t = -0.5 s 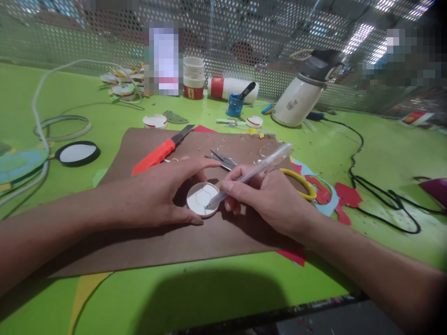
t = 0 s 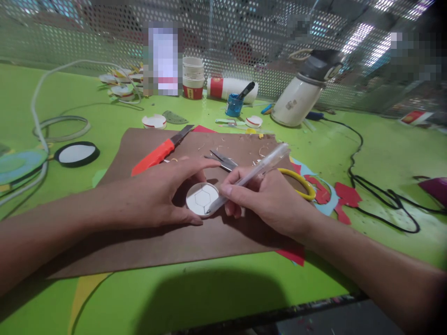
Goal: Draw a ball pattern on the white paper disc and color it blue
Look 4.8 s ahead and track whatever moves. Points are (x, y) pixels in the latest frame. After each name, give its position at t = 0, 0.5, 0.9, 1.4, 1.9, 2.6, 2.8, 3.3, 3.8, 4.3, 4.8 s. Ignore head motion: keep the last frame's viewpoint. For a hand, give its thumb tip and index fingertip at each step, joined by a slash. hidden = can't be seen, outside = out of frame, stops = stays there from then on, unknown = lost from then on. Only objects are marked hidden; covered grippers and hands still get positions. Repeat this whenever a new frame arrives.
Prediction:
translucent white pen: (248, 179) (258, 165) (259, 161) (256, 165) (253, 170) (254, 169) (254, 169) (254, 169) (252, 172) stops
left hand: (202, 220)/(219, 164) (202, 221)/(223, 177) (208, 226)/(208, 184) (208, 212)/(206, 195) (202, 218)/(215, 178) (207, 211)/(221, 160) (206, 211)/(222, 160) (202, 212)/(221, 165) (201, 216)/(220, 160) (204, 214)/(221, 162) (211, 215)/(218, 175)
right hand: (205, 196)/(225, 198) (217, 174)/(234, 182) (219, 165)/(237, 174) (216, 171)/(236, 179) (214, 181)/(229, 184) (218, 173)/(235, 182) (219, 175)/(236, 184) (218, 174)/(235, 184) (220, 178)/(234, 187) (217, 178)/(232, 186) (221, 181)/(233, 189)

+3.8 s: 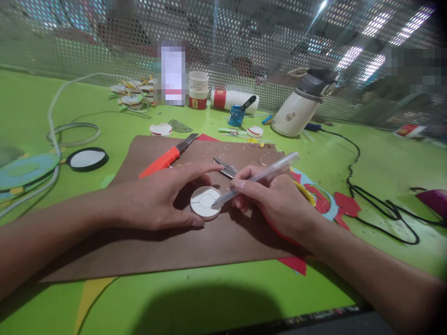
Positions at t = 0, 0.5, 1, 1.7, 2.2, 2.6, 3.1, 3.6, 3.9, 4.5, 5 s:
left hand: (204, 222)/(223, 168) (207, 220)/(224, 170) (214, 222)/(221, 182) (207, 217)/(211, 198) stops
right hand: (224, 185)/(237, 194) (221, 186)/(235, 194) (225, 188)/(237, 196) (225, 189)/(238, 195) (224, 193)/(235, 195) (225, 194)/(235, 197) (224, 193)/(236, 197) (226, 196)/(236, 200) (225, 196)/(236, 199) (224, 194)/(236, 199) (223, 193)/(235, 198)

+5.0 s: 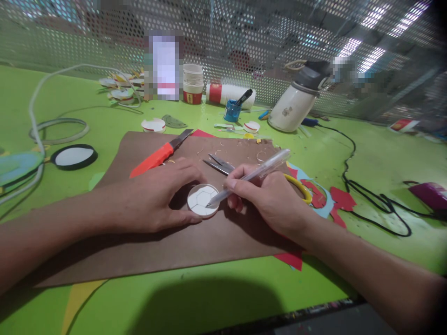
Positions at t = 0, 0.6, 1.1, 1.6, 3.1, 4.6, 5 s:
translucent white pen: (248, 178) (248, 179) (248, 177) (248, 179) (265, 160) (249, 178) (248, 181)
right hand: (218, 190)/(231, 195) (220, 192)/(231, 195) (216, 189)/(231, 194) (222, 193)/(231, 196) (231, 162)/(245, 170) (219, 187)/(231, 191) (217, 190)/(230, 195)

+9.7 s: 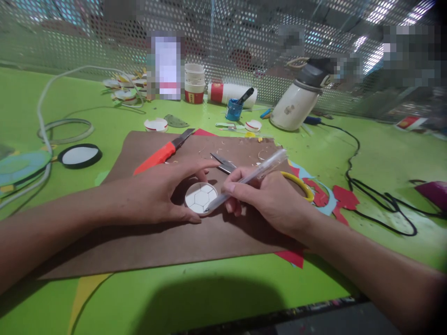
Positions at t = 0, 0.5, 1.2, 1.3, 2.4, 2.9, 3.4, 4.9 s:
translucent white pen: (247, 181) (245, 182) (258, 166) (257, 167) (251, 173) (249, 177) stops
left hand: (203, 223)/(221, 164) (203, 225)/(221, 164) (203, 217)/(225, 170) (200, 213)/(224, 171) (205, 212)/(217, 156) stops
right hand: (214, 191)/(229, 198) (212, 191)/(227, 197) (223, 171)/(239, 177) (222, 172)/(239, 178) (219, 183)/(232, 183) (216, 186)/(229, 189) (213, 184)/(227, 189) (211, 185)/(227, 189)

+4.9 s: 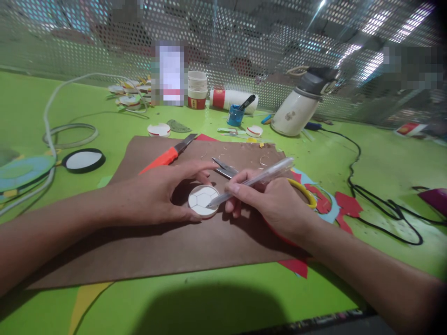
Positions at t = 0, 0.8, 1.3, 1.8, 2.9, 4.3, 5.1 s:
left hand: (207, 220)/(221, 167) (206, 220)/(219, 164) (203, 219)/(220, 164) (203, 217)/(219, 165) (206, 218)/(219, 166) (205, 215)/(227, 175) (206, 214)/(229, 178)
right hand: (213, 191)/(229, 195) (213, 189)/(230, 197) (213, 189)/(229, 196) (212, 196)/(231, 197) (214, 192)/(230, 196) (214, 192)/(233, 196) (214, 201)/(234, 208)

